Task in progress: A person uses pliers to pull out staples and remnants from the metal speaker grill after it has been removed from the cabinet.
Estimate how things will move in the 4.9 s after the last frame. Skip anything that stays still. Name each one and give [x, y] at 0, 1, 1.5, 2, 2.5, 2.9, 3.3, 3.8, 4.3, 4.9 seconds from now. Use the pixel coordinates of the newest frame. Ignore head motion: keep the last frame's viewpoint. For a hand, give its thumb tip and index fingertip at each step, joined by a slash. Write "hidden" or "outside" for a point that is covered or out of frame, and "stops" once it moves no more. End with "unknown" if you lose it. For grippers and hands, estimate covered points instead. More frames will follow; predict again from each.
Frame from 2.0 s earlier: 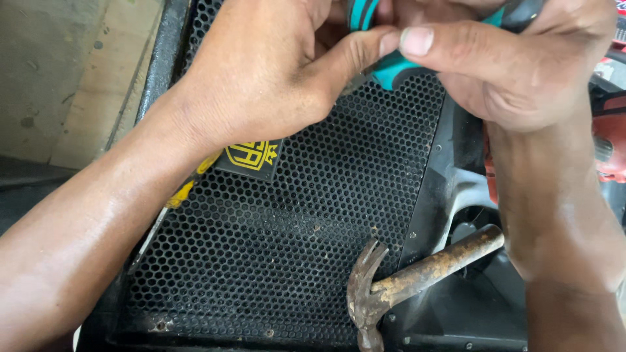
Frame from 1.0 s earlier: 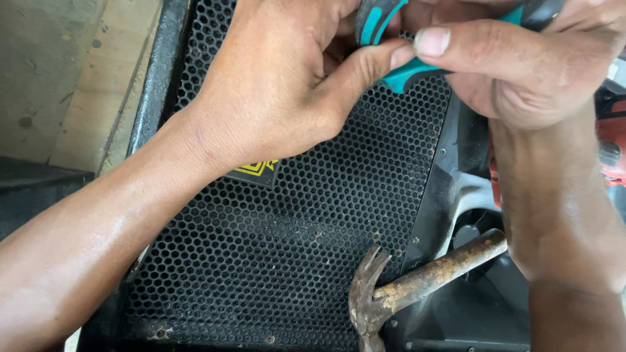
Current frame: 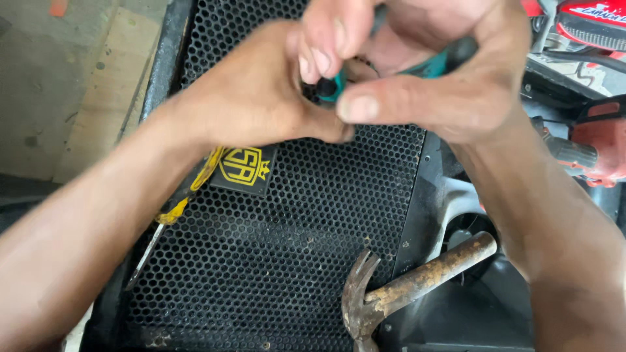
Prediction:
teal-handled needle-nose pliers: [342, 86] [355, 64] [346, 69] [341, 31] [351, 31] [373, 78] [355, 72] [362, 69] [357, 70] [345, 45]
left hand: [361, 133]/[362, 101] [388, 115]/[371, 114] [370, 113]/[360, 122] [366, 117]/[356, 117] [377, 102]/[371, 60] [438, 119]/[408, 136] [397, 114]/[413, 115] [406, 111]/[411, 116] [406, 112]/[412, 103] [397, 137]/[394, 116]
right hand: [354, 107]/[347, 55] [353, 14]/[313, 22] [361, 21]/[302, 21] [323, 79]/[317, 60] [334, 97]/[333, 83] [382, 76]/[386, 85] [394, 84]/[402, 72] [398, 72]/[395, 71] [387, 67]/[386, 64] [352, 102]/[322, 74]

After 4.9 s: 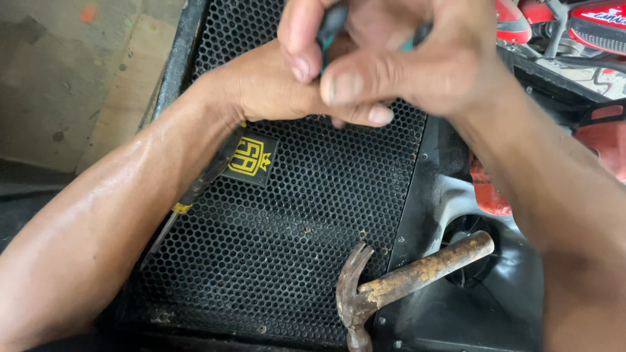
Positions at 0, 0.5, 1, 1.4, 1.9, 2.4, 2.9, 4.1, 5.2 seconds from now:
teal-handled needle-nose pliers: [335, 44] [355, 6] [359, 38] [362, 65] [353, 67] [349, 71] [355, 72] [357, 75] [361, 78]
left hand: [386, 130]/[386, 112] [399, 103]/[390, 80] [392, 77]/[377, 71] [402, 97]/[392, 100] [401, 112]/[389, 109] [397, 124]/[401, 110] [397, 129]/[410, 109] [394, 121]/[413, 108] [390, 129]/[405, 111]
right hand: [332, 89]/[312, 68] [310, 65]/[344, 46] [319, 86]/[324, 74] [334, 21]/[276, 26] [349, 20]/[323, 22] [368, 52]/[357, 53] [387, 69]/[386, 53] [389, 81]/[376, 69] [373, 50]/[321, 20]

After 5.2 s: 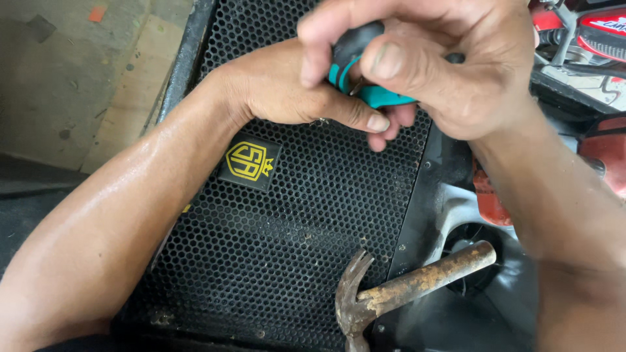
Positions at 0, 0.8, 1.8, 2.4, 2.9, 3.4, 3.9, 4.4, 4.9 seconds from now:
teal-handled needle-nose pliers: [358, 88] [408, 57] [358, 112] [458, 177] [470, 105] [442, 154] [442, 154] [442, 154] [446, 161]
rusty claw hammer: [401, 290] [401, 290] [401, 290] [620, 279] [591, 266] [566, 273] [565, 266] outside hidden
yellow and black screwdriver: [185, 210] [185, 210] [185, 210] [185, 210] [185, 210] [206, 166] [538, 323] outside hidden
left hand: [389, 137]/[404, 119] [411, 109]/[399, 39] [385, 106]/[364, 133] [459, 205]/[434, 148] [487, 152]/[464, 97] [242, 203]/[179, 178] [497, 334]/[468, 259] [432, 216]/[385, 165] [396, 196]/[372, 197]
right hand: [370, 61]/[321, 28] [328, 101]/[351, 92] [419, 299]/[415, 259] [579, 301]/[616, 272] [569, 281]/[594, 261] [533, 289]/[555, 269] [528, 269]/[547, 250] [584, 269]/[581, 232] unknown

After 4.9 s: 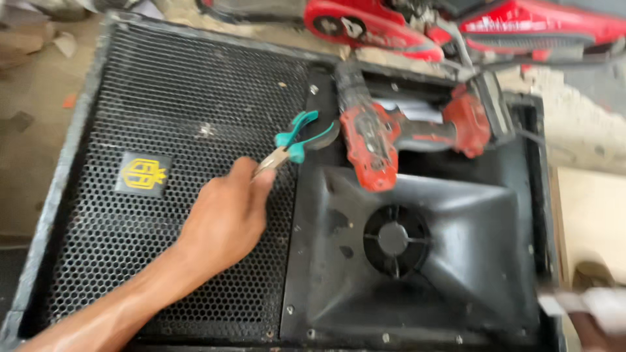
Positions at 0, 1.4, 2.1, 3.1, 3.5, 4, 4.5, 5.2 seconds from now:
teal-handled needle-nose pliers: [291, 148] [357, 250] [357, 250] [368, 263] [470, 194] [343, 265] [293, 259] [302, 265]
rusty claw hammer: hidden [409, 234] hidden [381, 224] stops
left hand: [266, 187]/[254, 195] [333, 312]/[316, 283] [124, 322]/[102, 280] [250, 339]/[245, 261] [260, 278]/[243, 265] [230, 288]/[220, 241] [221, 289]/[211, 244] [237, 342]/[225, 251]

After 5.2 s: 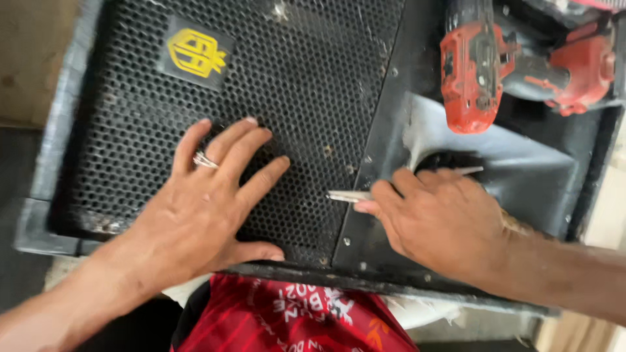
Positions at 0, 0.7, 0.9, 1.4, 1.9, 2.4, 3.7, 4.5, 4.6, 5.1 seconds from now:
teal-handled needle-nose pliers: [358, 198] [363, 192] [363, 194] [351, 190] [354, 187] [362, 199] [496, 264] [199, 187] [189, 199] [203, 192]
left hand: [280, 263]/[284, 164] [300, 262]/[296, 173] [290, 267]/[298, 171] [294, 256]/[281, 171] [300, 259]/[284, 161] [307, 256]/[326, 154] [175, 91]/[185, 70] outside [8, 225]/[1, 215] [24, 221]/[1, 204]
right hand: [360, 209]/[397, 207] [363, 202]/[402, 203] [364, 205]/[403, 206] [343, 201]/[398, 198] [346, 181]/[386, 200] [393, 209]/[394, 213] [491, 284]/[481, 248] [233, 189]/[250, 195] [221, 195]/[232, 207] [197, 211]/[246, 191]

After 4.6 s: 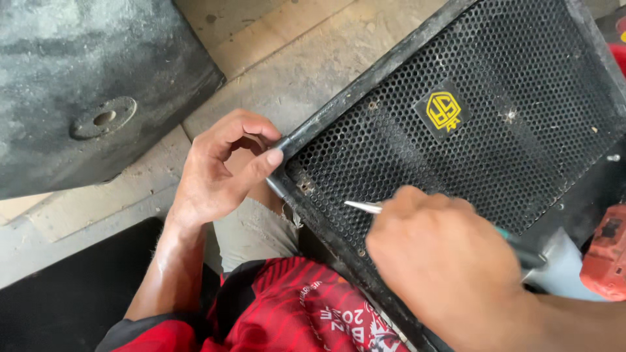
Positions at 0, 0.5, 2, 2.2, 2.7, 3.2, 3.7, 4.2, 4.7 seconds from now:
teal-handled needle-nose pliers: [374, 208] [385, 209] [484, 106] [431, 91] [433, 99] [418, 102] [438, 105] [434, 105] [434, 108]
black speaker cabinet with metal grill: [523, 191] [523, 191] [523, 191] [523, 191] [527, 195] [532, 206] [540, 153] [595, 137] outside
left hand: [281, 157]/[278, 147] [290, 161]/[288, 143] [408, 210]/[391, 162] [410, 203]/[390, 163] [414, 203]/[391, 162] [426, 221]/[405, 199] [415, 193]/[398, 174] [398, 182]/[387, 156] [407, 185]/[376, 111]
right hand: [412, 224]/[411, 237] [376, 221]/[428, 232] [495, 113]/[526, 141] [438, 98]/[479, 117] [431, 118]/[470, 124] [429, 111]/[456, 125] [433, 116]/[461, 124] [428, 113]/[454, 128] [430, 114]/[455, 128]

